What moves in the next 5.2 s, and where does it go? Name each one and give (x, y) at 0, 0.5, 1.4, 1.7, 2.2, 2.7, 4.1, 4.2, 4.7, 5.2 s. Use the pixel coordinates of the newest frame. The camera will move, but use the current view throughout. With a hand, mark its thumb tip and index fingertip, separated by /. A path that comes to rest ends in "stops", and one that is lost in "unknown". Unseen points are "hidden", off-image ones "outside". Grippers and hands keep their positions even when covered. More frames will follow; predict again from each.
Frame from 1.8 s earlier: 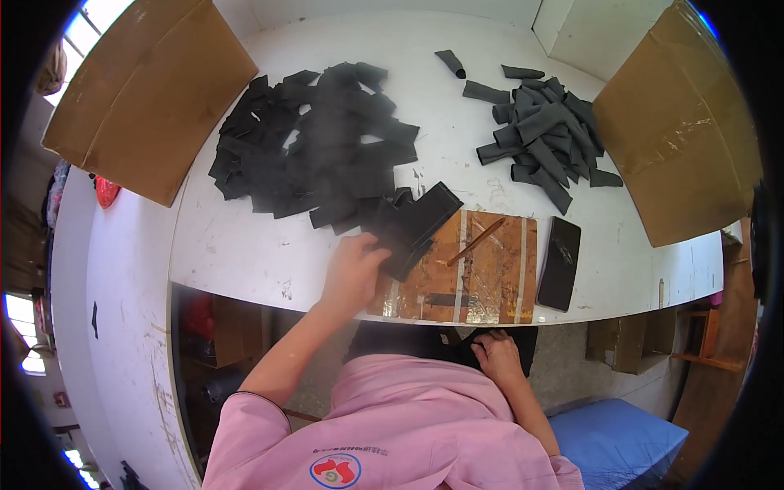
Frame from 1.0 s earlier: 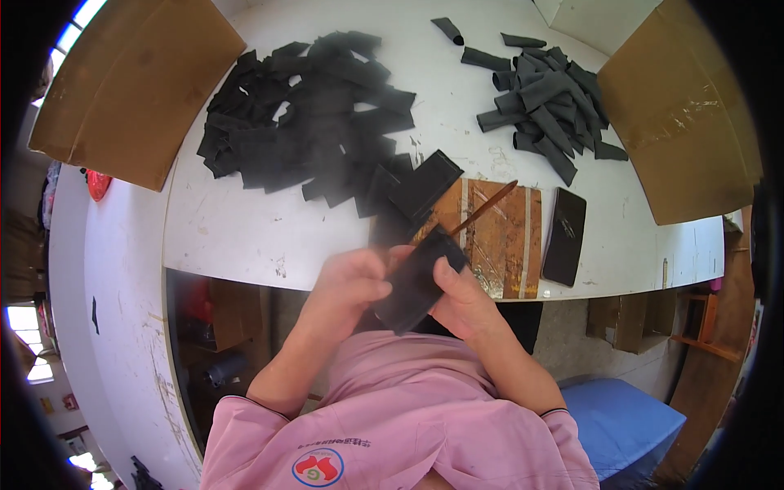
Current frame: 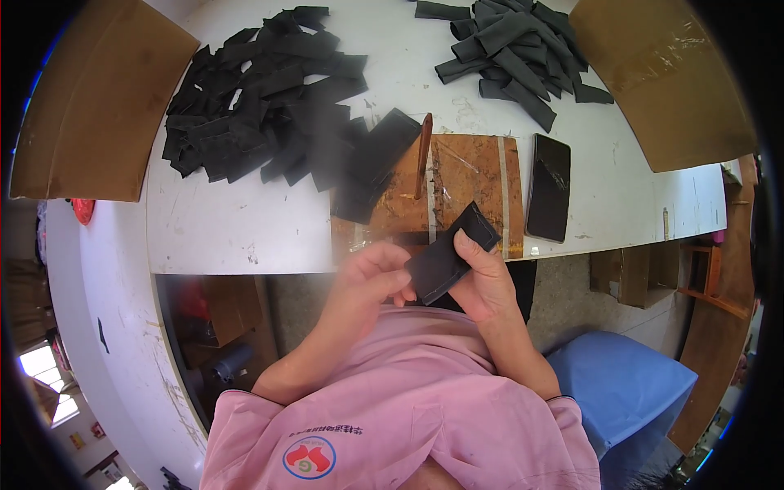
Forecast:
black fabric sleeve: (448, 255) (439, 249) (416, 237) (418, 228) (426, 222) (414, 157) (438, 166) (437, 152) (432, 160) (405, 168)
left hand: (403, 274)/(407, 264) (404, 263)/(403, 257) (412, 250)/(411, 227) (402, 233)/(402, 209) (421, 218)/(416, 194) (378, 151)/(406, 120) (457, 171)/(454, 157) (451, 168)/(451, 155) (403, 142)/(405, 121) (351, 141)/(361, 140)
right hand: (464, 233)/(457, 225) (455, 237)/(461, 233) (428, 245)/(426, 245) (429, 233)/(424, 239) (440, 205)/(449, 203) (436, 135)/(436, 159) (427, 189)/(432, 182) (427, 185)/(431, 178) (420, 190)/(440, 181) (417, 192)/(440, 194)

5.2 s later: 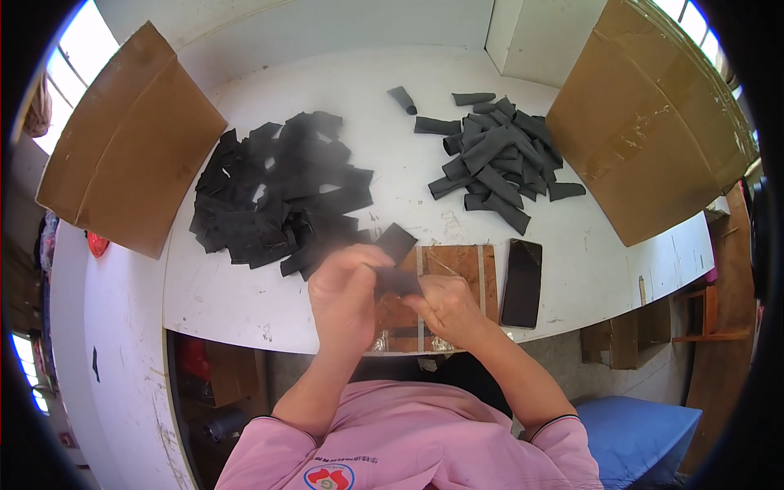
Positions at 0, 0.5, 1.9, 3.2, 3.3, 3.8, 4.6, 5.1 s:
black fabric sleeve: (397, 283) (469, 259) (477, 182) stops
black fabric sleeve: (393, 241) (394, 248) (439, 336) (445, 317) (442, 318) (423, 304) (405, 305) (363, 354)
left hand: (360, 267)/(367, 265) (383, 250)/(371, 240) (403, 354)/(409, 343) (414, 337)/(416, 331) (414, 337)/(415, 331) (407, 338)/(407, 335) (378, 321)/(377, 304) (341, 323)/(357, 314)
right hand: (406, 298)/(424, 299) (476, 247)/(462, 259) (449, 318)/(444, 311) (433, 324)/(425, 327) (431, 325)/(423, 328) (422, 342)/(424, 330) (395, 327)/(393, 337) (386, 347)/(391, 354)

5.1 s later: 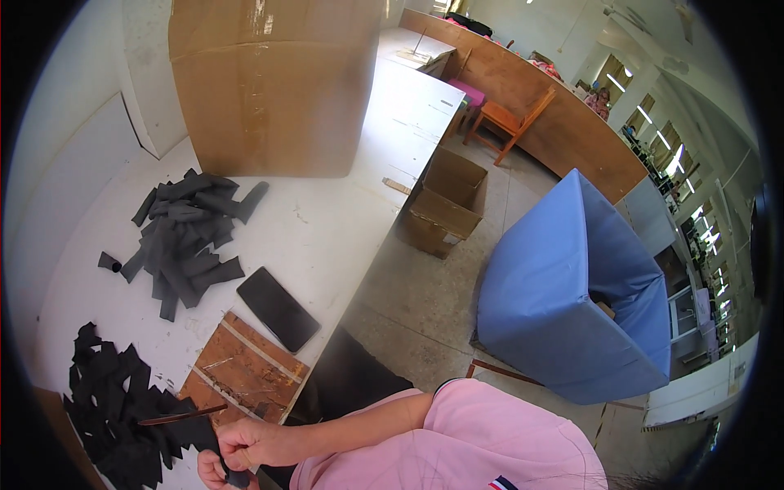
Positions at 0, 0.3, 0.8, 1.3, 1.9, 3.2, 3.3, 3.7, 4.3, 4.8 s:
black fabric sleeve: (238, 477) (223, 455) (241, 441) (172, 446) (157, 401) (174, 410) (164, 412) (183, 403) (169, 426) (157, 427)
left hand: (216, 468)/(217, 452) (222, 463)/(224, 456) (244, 449)/(223, 427) (155, 451)/(145, 416) (150, 405)/(144, 388) (161, 417)/(150, 398) (157, 418)/(145, 398) (176, 420)/(157, 404) (168, 429)/(172, 435) (154, 432)/(159, 431)
right hand: (228, 465)/(240, 464) (221, 447)/(231, 444) (234, 427)/(237, 430) (164, 418)/(170, 418) (156, 395)/(172, 404) (173, 398)/(183, 405) (168, 397)/(179, 404) (182, 385)/(189, 390) (191, 426)/(197, 412) (185, 430)/(195, 416)

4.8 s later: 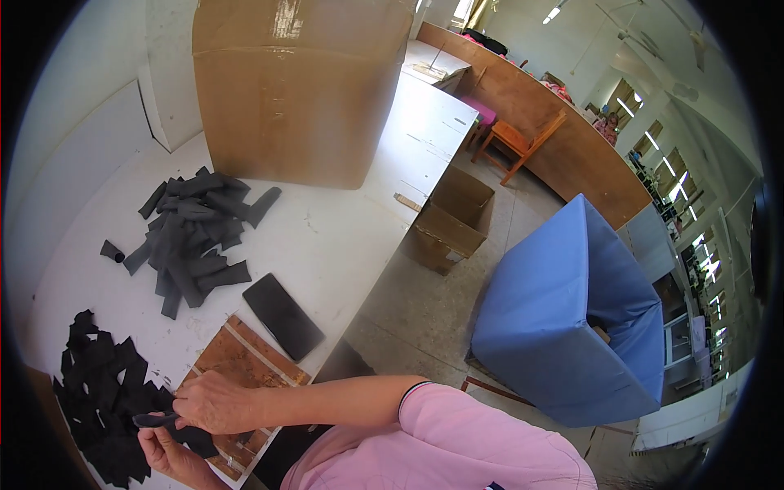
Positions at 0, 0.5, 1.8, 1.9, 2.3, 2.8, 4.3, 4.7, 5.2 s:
black fabric sleeve: (156, 420) (163, 422) (162, 419) (163, 419) (165, 418) (167, 413) (183, 399) (184, 416) (161, 423)
left hand: (151, 424)/(156, 424) (164, 431)/(167, 428) (150, 421)/(161, 426) (150, 420)/(163, 430) (155, 419)/(168, 433) (163, 415)/(161, 409) (196, 399)/(187, 396) (172, 421)/(164, 410) (140, 436)/(141, 423)
right hand: (186, 426)/(196, 413) (190, 427)/(202, 414) (188, 427)/(200, 414) (188, 427)/(200, 414) (188, 425)/(201, 411) (196, 417)/(207, 405) (206, 409)/(194, 400) (210, 416)/(195, 405) (187, 429)/(192, 415)

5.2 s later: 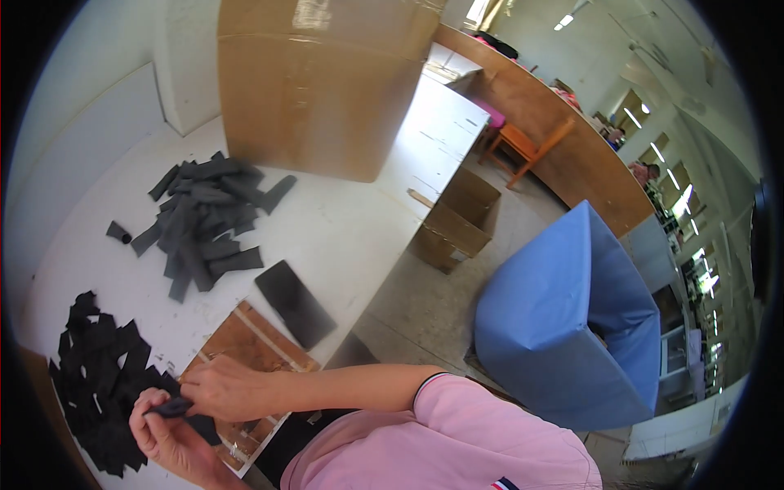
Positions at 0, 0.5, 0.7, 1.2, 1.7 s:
black fabric sleeve: (172, 407) (158, 414) (164, 399) (180, 410) (156, 232)
left hand: (144, 421)/(145, 407) (123, 416)/(117, 387) (144, 405)/(149, 401) (167, 409)/(164, 401) (177, 410)/(164, 412)
right hand: (193, 414)/(200, 400) (192, 409)/(203, 396) (200, 409)/(209, 395) (210, 410)/(223, 397) (169, 266)/(179, 299)

